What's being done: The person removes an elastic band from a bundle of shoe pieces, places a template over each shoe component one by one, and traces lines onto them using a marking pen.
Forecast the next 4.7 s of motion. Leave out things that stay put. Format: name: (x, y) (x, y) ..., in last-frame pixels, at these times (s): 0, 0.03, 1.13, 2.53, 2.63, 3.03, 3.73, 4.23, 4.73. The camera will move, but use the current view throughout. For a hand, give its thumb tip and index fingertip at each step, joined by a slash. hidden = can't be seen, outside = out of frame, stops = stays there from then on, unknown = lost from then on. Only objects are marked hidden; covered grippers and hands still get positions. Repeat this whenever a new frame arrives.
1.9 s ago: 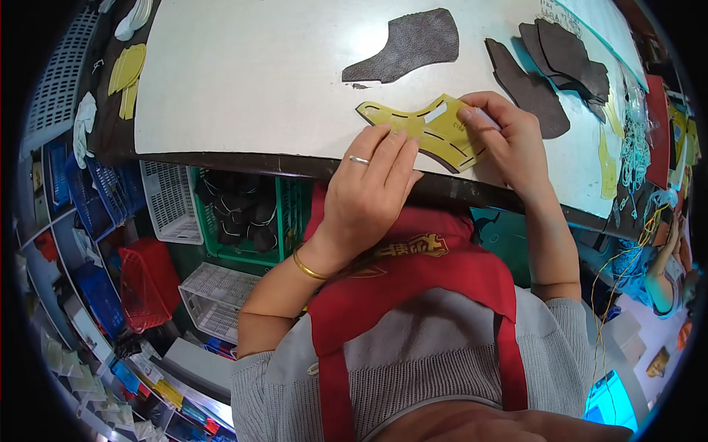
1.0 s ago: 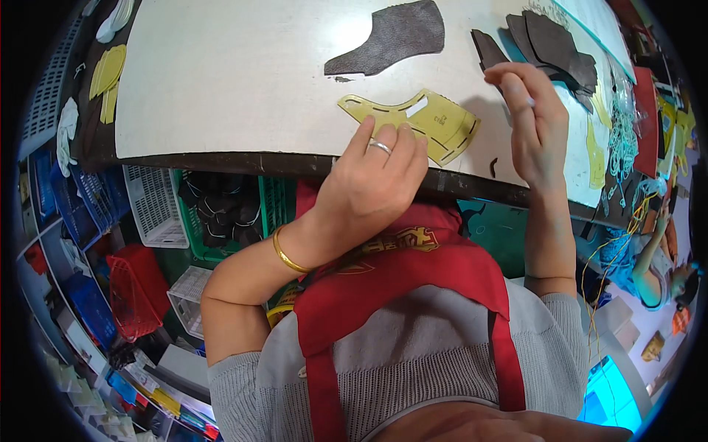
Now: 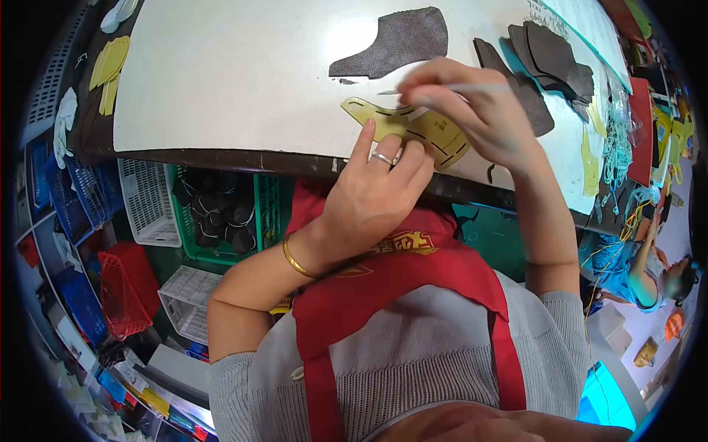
yellow slotted template: (412, 130) (412, 130) (416, 128) (526, 93) (552, 97) (419, 127) (414, 125) (408, 129) (418, 129)
silver marking pen: (445, 90) (435, 83) (480, 96) (568, 114) (606, 135) (476, 115) (489, 120) (433, 83) (491, 94)
dark brown leather shoe piece: (396, 44) (396, 44) (396, 44) (396, 34) (419, 82) (421, 133) hidden hidden hidden
left hand: (409, 182)/(424, 149) (409, 181)/(424, 149) (410, 182)/(424, 150) (410, 112)/(416, 86) (407, 139)/(416, 109) (404, 184)/(413, 147) (388, 160)/(411, 140) (406, 173)/(419, 149) (403, 176)/(424, 148)
right hand: (422, 98)/(413, 92) (404, 93)/(399, 89) (430, 103)/(443, 98) (565, 106)/(559, 102) (585, 115)/(573, 104) (454, 112)/(454, 109) (462, 127)/(470, 110) (403, 87)/(399, 90) (437, 100)/(455, 97)

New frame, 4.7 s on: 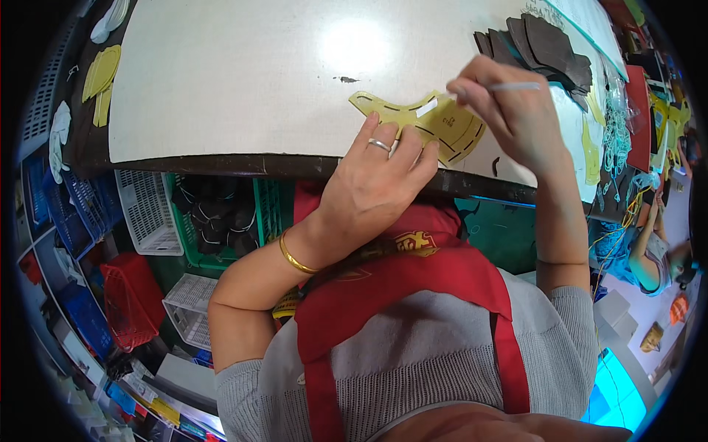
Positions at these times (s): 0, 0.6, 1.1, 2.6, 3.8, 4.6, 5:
yellow slotted template: (423, 125) (424, 123) (424, 119) (420, 112) (421, 113) (422, 112) (461, 109)
silver marking pen: (496, 87) (522, 132) (467, 99) (489, 84) (501, 81) (491, 160) (520, 114)
dark brown leather shoe piece: hidden hidden outside hidden hidden hidden (463, 118)
left hand: (409, 173)/(429, 144) (408, 166)/(441, 143) (410, 151)/(427, 135) (386, 147)/(409, 121) (428, 173)/(444, 138) (422, 165)/(440, 136) (424, 139)/(440, 123)
right hand: (442, 95)/(459, 91) (494, 119)/(494, 125) (471, 100)/(473, 97) (465, 107)/(470, 87) (448, 89)/(455, 83) (471, 140)/(475, 138) (509, 104)/(507, 98)

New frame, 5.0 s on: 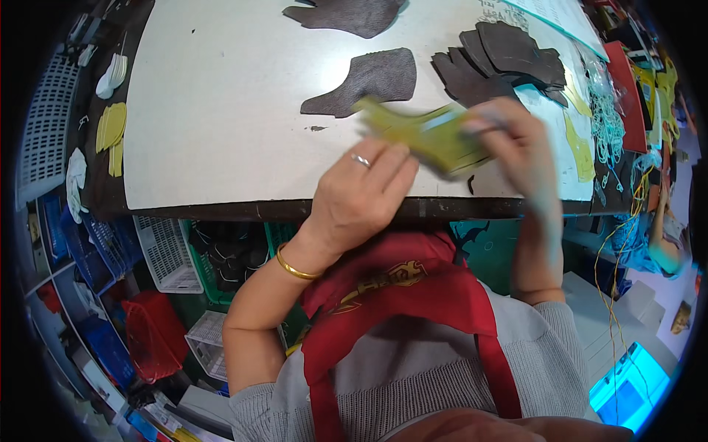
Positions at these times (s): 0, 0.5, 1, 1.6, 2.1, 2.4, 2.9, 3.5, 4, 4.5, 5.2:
yellow slotted template: (426, 135) (399, 150) (392, 159) (391, 158) (389, 162) (384, 157) (391, 156) (414, 151) (441, 130) (392, 155) (393, 152)
silver marking pen: (487, 127) (466, 115) (442, 115) (467, 111) (392, 130) (433, 149) (479, 137) (450, 143) (518, 128) (441, 127) (464, 110)
dark brown leather shoe piece: (429, 144) (493, 100) (493, 100) (493, 100) (493, 100) (493, 100) (493, 100) (493, 100) hidden hidden hidden
dark brown leather shoe piece: (367, 82) (382, 167) (391, 164) hidden hidden hidden hidden (420, 156) (487, 97) stops
dark brown leather shoe piece: hidden hidden hidden hidden hidden hidden (352, 12) (352, 12) (393, 157) (393, 160) hidden
left hand: (394, 171)/(406, 154) (396, 218)/(391, 183) (388, 207)/(381, 177) (400, 206)/(407, 174) (411, 210)/(418, 177) (410, 205)/(413, 175) (397, 202)/(415, 174) (394, 172)/(408, 155) (392, 190)/(400, 168) (388, 210)/(381, 173) (391, 198)/(401, 168)
right hand: (473, 120)/(472, 113) (434, 116)/(433, 112) (425, 122)/(425, 111) (437, 100)/(438, 97) (378, 127)/(388, 115) (406, 154)/(416, 148) (446, 133)/(460, 141) (451, 131)/(453, 121) (492, 113)/(484, 106) (417, 127)/(419, 120) (444, 115)/(453, 110)

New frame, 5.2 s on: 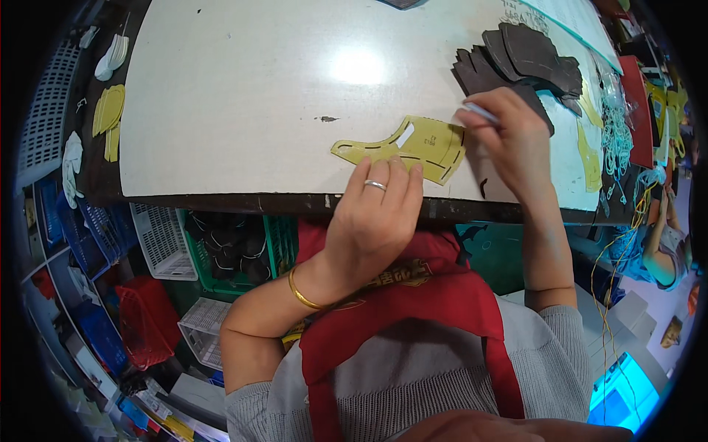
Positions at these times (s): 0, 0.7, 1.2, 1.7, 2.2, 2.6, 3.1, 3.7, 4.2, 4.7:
yellow slotted template: (406, 150) (405, 151) (393, 158) (395, 150) (404, 148) (408, 149) (517, 107) (400, 147) (400, 146) (385, 148)
silver marking pen: (482, 113) (420, 112) (375, 126) (448, 162) (476, 185) (439, 126) (590, 140) (452, 117) (462, 112) (385, 112)
dark brown leather shoe piece: hidden hidden hidden hidden hidden outside (411, 123) (397, 152) hidden hidden
left hand: (400, 198)/(413, 168) (417, 207)/(427, 172) (418, 207)/(424, 174) (412, 206)/(426, 172) (408, 200)/(424, 171) (400, 180)/(414, 167) (390, 150)/(395, 130) (386, 196)/(386, 166) (384, 188)/(409, 160) (405, 200)/(409, 167)
right hand: (462, 116)/(470, 111) (402, 111)/(417, 94) (350, 142)/(368, 131) (421, 160)/(439, 153) (448, 165)/(461, 170) (450, 129)/(455, 119) (565, 115)/(553, 102) (431, 120)/(432, 112) (445, 130)/(450, 115) (356, 120)/(357, 119)

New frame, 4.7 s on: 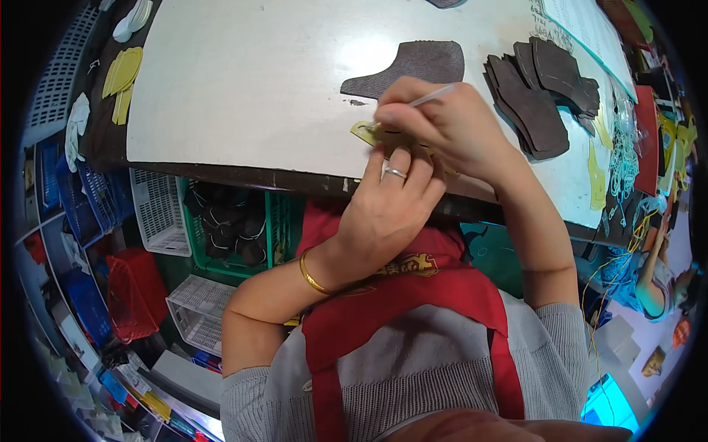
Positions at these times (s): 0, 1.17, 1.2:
silver marking pen: (416, 103) (488, 187) (494, 185)
right hand: (388, 106)/(386, 107) (474, 145)/(487, 155) (469, 156)/(483, 164)

